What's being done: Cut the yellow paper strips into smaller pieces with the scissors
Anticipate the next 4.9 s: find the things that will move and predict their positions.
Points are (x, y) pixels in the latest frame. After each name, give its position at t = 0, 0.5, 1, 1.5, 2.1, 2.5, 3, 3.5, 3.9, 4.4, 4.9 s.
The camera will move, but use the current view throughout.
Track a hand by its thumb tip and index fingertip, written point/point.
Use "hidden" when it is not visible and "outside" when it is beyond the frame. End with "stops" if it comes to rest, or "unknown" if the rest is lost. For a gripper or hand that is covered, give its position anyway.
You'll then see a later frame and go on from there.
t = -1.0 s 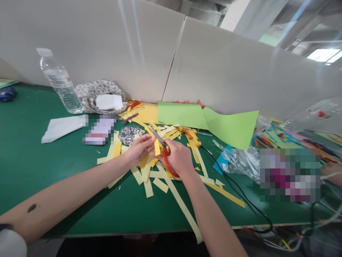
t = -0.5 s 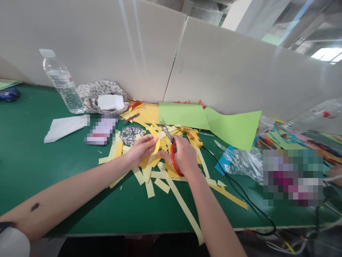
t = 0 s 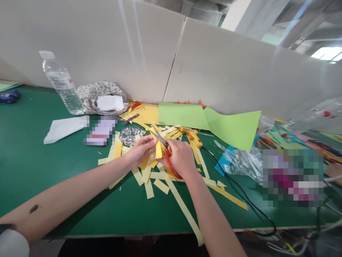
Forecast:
scissors with red and yellow handles: (167, 147) (166, 148) (166, 147) (166, 147) (168, 147) (168, 147) (166, 147) (175, 144) (171, 148) (176, 142) (194, 139)
yellow paper strip: (158, 145) (158, 145) (158, 145) (159, 146) (159, 146) (160, 146) (161, 145) (160, 144) (160, 145) (160, 141) (169, 136)
left hand: (157, 140)/(157, 142) (157, 141)/(157, 142) (158, 140)/(156, 143) (159, 142)/(157, 144) (159, 142)/(158, 144) (161, 144)/(159, 146) (162, 145)/(160, 147) (160, 143)/(157, 141) (160, 145)/(157, 142) (154, 137)/(154, 139) (155, 137)/(157, 148)
right hand: (159, 151)/(165, 145) (158, 151)/(165, 148) (159, 150)/(165, 148) (161, 151)/(165, 148) (162, 151)/(166, 145) (162, 150)/(167, 146) (158, 150)/(166, 147) (166, 142)/(172, 141) (164, 147)/(167, 143) (167, 146)/(169, 141) (182, 136)/(185, 135)

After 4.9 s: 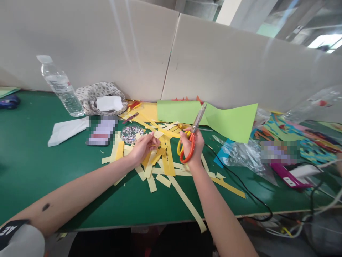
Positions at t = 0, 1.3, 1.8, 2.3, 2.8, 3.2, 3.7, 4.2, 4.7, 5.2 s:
scissors with red and yellow handles: (192, 134) (179, 137) (178, 137) (173, 139) (174, 139) (180, 137) (187, 136) (180, 137) (179, 136) (185, 135)
yellow paper strip: hidden hidden (149, 150) (160, 137) (164, 149) (165, 151) (168, 137) (164, 136) (166, 136) (170, 134)
left hand: (155, 135)/(157, 145) (168, 162)/(170, 156) (139, 121)/(142, 125) (154, 137)/(159, 138) (159, 145)/(160, 141) (165, 157)/(163, 152) (158, 141)/(156, 143) (159, 144)/(152, 141) (162, 147)/(156, 141) (162, 149)/(160, 146)
right hand: (181, 132)/(184, 131) (173, 136)/(178, 133) (172, 136)/(176, 130) (171, 140)/(171, 134) (176, 140)/(173, 135) (176, 139)/(175, 136) (177, 135)/(179, 134) (164, 142)/(171, 135) (164, 140)/(170, 134) (168, 137)/(176, 132)

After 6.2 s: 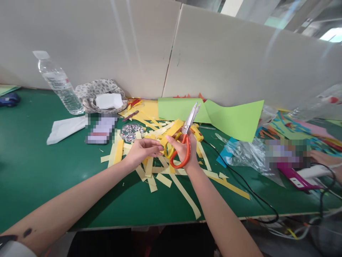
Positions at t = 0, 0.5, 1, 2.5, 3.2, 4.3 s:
scissors with red and yellow handles: (185, 133) (185, 133) (185, 133) (202, 131) (203, 131) (181, 135)
yellow paper strip: (172, 132) (171, 132) (171, 132) (172, 139) (171, 138) (162, 136)
left hand: (161, 149)/(162, 146) (163, 146)/(162, 148) (163, 145)/(162, 147) (163, 149)/(163, 151) (159, 141)/(157, 150) (163, 146)/(163, 146)
right hand: (168, 136)/(176, 131) (167, 137)/(176, 131) (168, 137)/(177, 131) (186, 129)/(194, 127) (185, 129)/(194, 127) (165, 140)/(174, 133)

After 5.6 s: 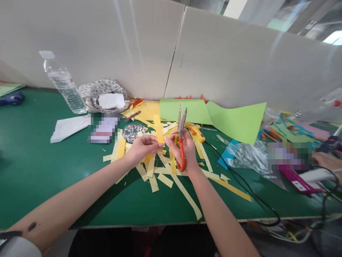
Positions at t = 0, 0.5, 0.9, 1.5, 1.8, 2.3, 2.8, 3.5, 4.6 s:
scissors with red and yellow handles: (180, 137) (179, 137) (176, 139) (190, 133) (196, 131) (193, 132) (185, 134) (168, 142) (165, 142)
yellow paper strip: (159, 131) (162, 135) (160, 137) (160, 137) (168, 138) (173, 135) (167, 144) (150, 128) (152, 132)
left hand: (163, 145)/(159, 143) (164, 147)/(161, 145) (161, 142)/(158, 142) (158, 139)/(155, 139) (164, 145)/(162, 147) (164, 145)/(165, 148) (165, 151)/(167, 149) (151, 131)/(151, 132) (152, 132)/(152, 132)
right hand: (165, 141)/(173, 134) (162, 144)/(171, 137) (162, 147)/(167, 140) (173, 137)/(181, 132) (180, 132)/(188, 130) (177, 134)/(184, 129) (169, 141)/(176, 133) (158, 148)/(163, 133) (160, 147)/(162, 139)

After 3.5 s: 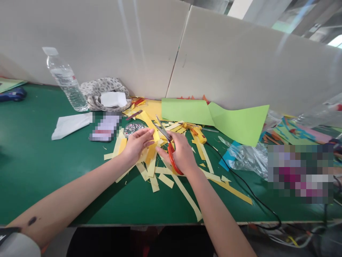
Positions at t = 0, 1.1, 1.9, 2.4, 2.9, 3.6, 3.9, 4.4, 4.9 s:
yellow paper strip: (152, 127) (154, 131) (157, 133) (158, 135) (157, 133) (155, 129) stops
right hand: (160, 148)/(165, 133) (162, 147)/(164, 139) (161, 146)/(165, 139) (159, 148)/(164, 137) (158, 148)/(166, 140) stops

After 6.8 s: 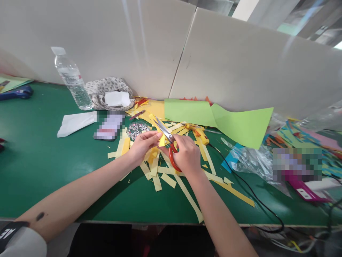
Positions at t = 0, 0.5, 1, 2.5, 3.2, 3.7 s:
scissors with red and yellow handles: (172, 141) (172, 141) (172, 141) (171, 140) (172, 141) (180, 137)
right hand: (164, 146)/(172, 140) (166, 144)/(172, 139) (167, 143)/(172, 139) (166, 144)/(172, 137) (166, 144)/(173, 139) (171, 139)/(178, 136)

